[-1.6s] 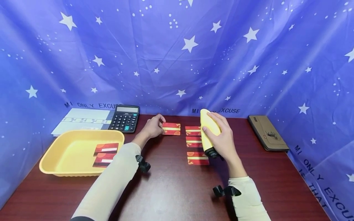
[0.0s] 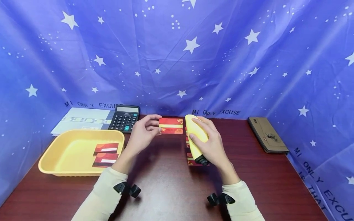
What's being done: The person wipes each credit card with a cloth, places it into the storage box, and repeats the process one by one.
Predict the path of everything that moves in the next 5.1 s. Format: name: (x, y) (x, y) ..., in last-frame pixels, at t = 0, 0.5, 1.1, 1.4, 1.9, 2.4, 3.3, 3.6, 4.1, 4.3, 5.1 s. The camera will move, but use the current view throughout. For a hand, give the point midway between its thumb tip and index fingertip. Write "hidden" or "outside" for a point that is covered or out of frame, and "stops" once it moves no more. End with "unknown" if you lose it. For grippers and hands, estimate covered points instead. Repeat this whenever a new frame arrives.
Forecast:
folded yellow cloth: (196, 139) (192, 140) (187, 143) (183, 143) (185, 142) (193, 139) (197, 138) stops
left hand: (164, 124) (168, 125) (173, 127) (174, 128) (174, 128) (170, 127) (163, 122) stops
right hand: (194, 128) (190, 130) (184, 133) (180, 135) (181, 133) (190, 128) (195, 127) stops

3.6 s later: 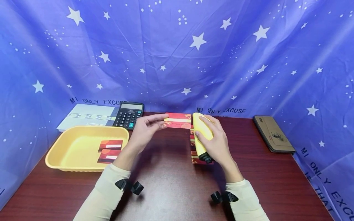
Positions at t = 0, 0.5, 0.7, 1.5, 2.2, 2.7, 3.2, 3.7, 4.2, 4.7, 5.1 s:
folded yellow cloth: (202, 136) (203, 136) (203, 136) (203, 136) (198, 138) (196, 139) (192, 141) (189, 142) (189, 142) (197, 138) (203, 136)
red credit card with gold stripe: (178, 120) (176, 121) (175, 119) (174, 121) (178, 125) (180, 125) (178, 127) (177, 127) (176, 127) (181, 127) (182, 126)
left hand: (167, 120) (167, 118) (166, 118) (166, 118) (170, 123) (173, 124) (177, 125) (179, 126) (179, 126) (176, 124) (174, 124)
right hand: (200, 125) (200, 125) (200, 125) (201, 125) (196, 128) (194, 128) (189, 131) (186, 133) (186, 133) (195, 127) (201, 125)

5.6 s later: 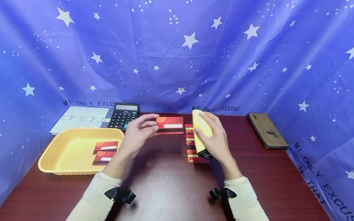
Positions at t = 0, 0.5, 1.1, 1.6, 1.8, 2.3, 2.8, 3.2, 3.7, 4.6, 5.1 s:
folded yellow cloth: (202, 134) (202, 134) (201, 134) (202, 134) (202, 134) (203, 133) (211, 131) (217, 129) (222, 128) stops
red credit card with gold stripe: (170, 125) (131, 124) (105, 136) (108, 143) (107, 143) (108, 148) stops
red credit card with gold stripe: (195, 157) (195, 157) (195, 157) (195, 157) (195, 157) (195, 157) (195, 157) (195, 157) (195, 157) (195, 157) (206, 159)
left hand: (160, 122) (120, 122) (95, 132) (101, 137) (100, 138) (100, 136) (132, 135) (161, 140) (184, 149) (194, 158) (194, 158)

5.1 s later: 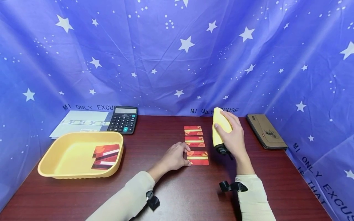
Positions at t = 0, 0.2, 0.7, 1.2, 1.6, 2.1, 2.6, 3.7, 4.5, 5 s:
folded yellow cloth: (220, 130) (220, 131) (210, 132) (197, 136) (192, 138) (189, 139) (188, 139) (177, 145) (186, 140) (193, 138)
red credit card with gold stripe: (197, 158) (198, 158) (184, 147) (164, 128) (162, 127) (163, 127) (164, 127) (161, 130) (165, 129) (164, 128)
left hand: (193, 159) (194, 158) (179, 145) (160, 129) (158, 126) (159, 126) (162, 127) (167, 131) (165, 130) (160, 128)
right hand: (221, 118) (220, 119) (208, 121) (195, 125) (189, 129) (186, 130) (185, 130) (173, 137) (183, 132) (190, 128)

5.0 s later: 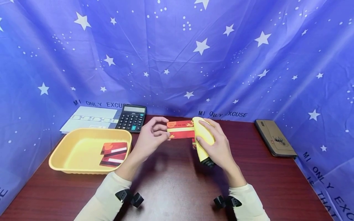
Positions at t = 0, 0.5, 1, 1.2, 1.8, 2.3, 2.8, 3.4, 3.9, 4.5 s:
folded yellow cloth: (203, 141) (205, 140) (206, 140) (205, 140) (205, 140) (205, 140) (201, 141) (199, 143) (195, 145) (188, 148)
left hand: (171, 129) (172, 131) (173, 129) (172, 128) (168, 126) (168, 123) (169, 125) (172, 127) (176, 129) (178, 131)
right hand: (201, 130) (202, 129) (203, 129) (203, 129) (203, 129) (203, 130) (199, 131) (196, 133) (192, 135) (184, 140)

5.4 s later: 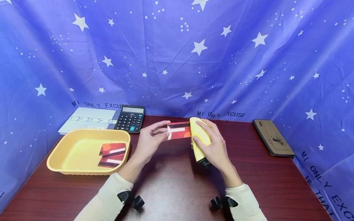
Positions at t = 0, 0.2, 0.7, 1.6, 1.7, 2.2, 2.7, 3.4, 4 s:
folded yellow cloth: (200, 141) (204, 139) (208, 138) (211, 137) (211, 137) (211, 138) (212, 137) (224, 134) (226, 134)
red credit card with gold stripe: (180, 130) (178, 129) (150, 126) (113, 147) (112, 149) (113, 156) (116, 163) stops
left hand: (171, 128) (168, 126) (139, 121) (102, 141) (102, 143) (103, 150) (102, 147) (160, 137) (195, 143)
right hand: (197, 131) (202, 128) (206, 128) (209, 127) (209, 126) (210, 127) (210, 126) (223, 123) (225, 123)

